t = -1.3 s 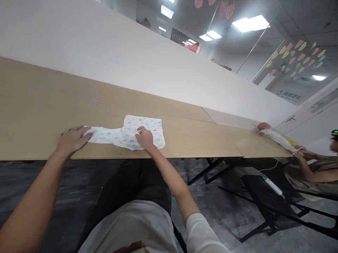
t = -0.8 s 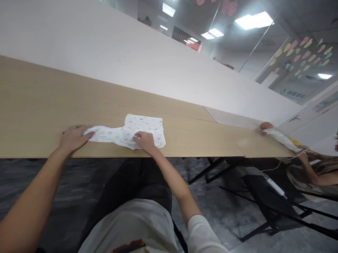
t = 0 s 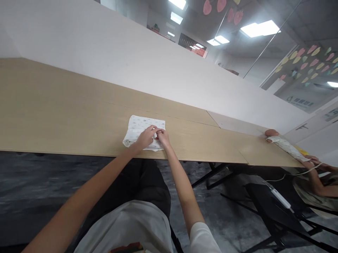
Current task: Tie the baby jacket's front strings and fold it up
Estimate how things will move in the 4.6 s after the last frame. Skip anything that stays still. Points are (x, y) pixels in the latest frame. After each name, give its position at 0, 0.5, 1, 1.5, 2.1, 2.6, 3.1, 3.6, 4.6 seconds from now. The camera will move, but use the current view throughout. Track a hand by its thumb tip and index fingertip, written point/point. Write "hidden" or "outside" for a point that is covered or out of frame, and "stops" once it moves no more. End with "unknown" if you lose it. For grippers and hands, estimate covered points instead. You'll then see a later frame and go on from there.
left hand: (149, 137)/(161, 131) (146, 140)/(155, 132) (128, 143)/(134, 141) (116, 144)/(124, 139) (126, 144)/(129, 144) (127, 125)/(130, 124) (129, 120)/(130, 120) (129, 122)/(129, 122) (132, 124)/(132, 124)
right hand: (157, 132)/(154, 131) (156, 133)/(156, 128) (159, 136)/(156, 132) (173, 139)/(167, 139) (167, 146)/(163, 145) (168, 131)/(167, 129) (164, 127)/(163, 128) stops

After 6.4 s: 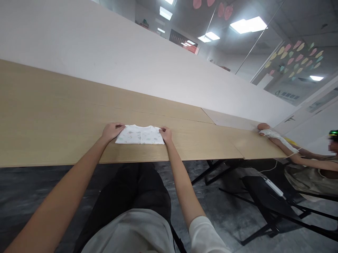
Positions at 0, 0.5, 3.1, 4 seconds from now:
right hand: (160, 130)/(159, 129) (159, 131)/(158, 129) (164, 127)/(162, 127) (147, 129)/(144, 128)

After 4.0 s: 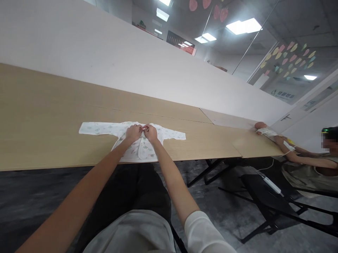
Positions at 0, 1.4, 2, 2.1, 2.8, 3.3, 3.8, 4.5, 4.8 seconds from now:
left hand: (141, 129)/(142, 130) (143, 134)/(142, 135) (142, 135)/(142, 136) (142, 135)/(142, 136) (142, 136)/(142, 136) (144, 136)/(143, 135) (141, 135)/(142, 135) (140, 143)/(140, 144) (142, 142)/(142, 144)
right hand: (146, 130)/(142, 128) (150, 127)/(148, 124) (145, 136)/(141, 135) (145, 137)/(142, 136) (146, 135)/(145, 133) (144, 135)/(143, 133) (147, 132)/(145, 131) (144, 143)/(143, 146) (145, 142)/(142, 144)

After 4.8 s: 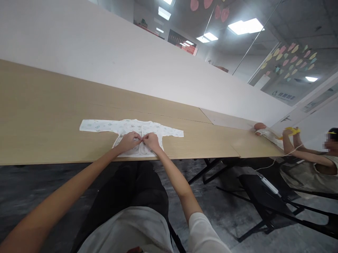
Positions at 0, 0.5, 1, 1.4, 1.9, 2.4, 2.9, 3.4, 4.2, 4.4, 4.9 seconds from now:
left hand: (142, 140)/(141, 142) (143, 140)/(143, 141) (139, 129)/(141, 130) (141, 126)/(142, 123) (143, 127)/(144, 126) (141, 126)/(143, 125) (141, 126)/(143, 125) (142, 126)/(142, 125) (135, 129)/(137, 130) (137, 130)/(141, 131) (140, 132)/(142, 130)
right hand: (144, 140)/(142, 142) (143, 139)/(143, 137) (148, 129)/(148, 132) (143, 125)/(142, 129) (147, 127)/(145, 125) (147, 126)/(144, 124) (146, 127)/(144, 124) (146, 127)/(144, 126) (146, 129)/(141, 128) (146, 129)/(141, 128) (145, 133)/(143, 130)

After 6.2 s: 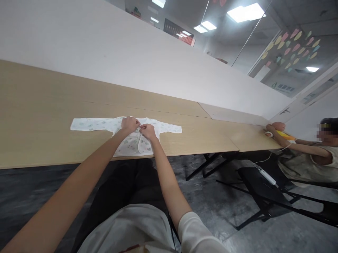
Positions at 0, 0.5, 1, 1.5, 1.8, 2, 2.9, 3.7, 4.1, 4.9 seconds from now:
left hand: (138, 124)/(138, 127) (136, 128)/(136, 130) (139, 129)/(140, 130) (139, 128)/(140, 128) (139, 129)/(139, 130) (137, 129)/(138, 130) (135, 137)/(139, 137) (136, 137)/(139, 137) (137, 137)/(137, 138) (136, 137)/(139, 134)
right hand: (141, 130)/(138, 129) (142, 130)/(139, 127) (143, 129)/(140, 126) (142, 131)/(138, 127) (142, 131)/(140, 128) (143, 131)/(141, 128) (137, 137)/(141, 141) (143, 139)/(140, 140) (140, 139)/(140, 142) (140, 138)/(140, 140)

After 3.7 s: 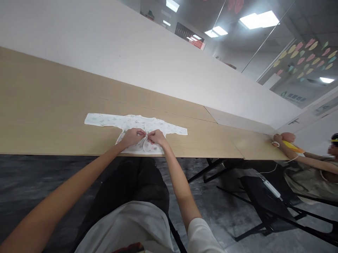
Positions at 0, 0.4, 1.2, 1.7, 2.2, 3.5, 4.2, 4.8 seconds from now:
left hand: (144, 136)/(146, 136) (144, 135)/(144, 137) (143, 135)/(146, 133) (143, 138)/(146, 135) (129, 119)/(129, 115) (105, 135)/(106, 135) (91, 136)/(98, 133) (91, 132)/(90, 126)
right hand: (150, 138)/(146, 139) (147, 138)/(146, 141) (147, 137)/(146, 139) (146, 138)/(147, 140) (161, 123)/(162, 119) (171, 144)/(171, 146) (192, 143)/(190, 141) (196, 142)/(194, 141)

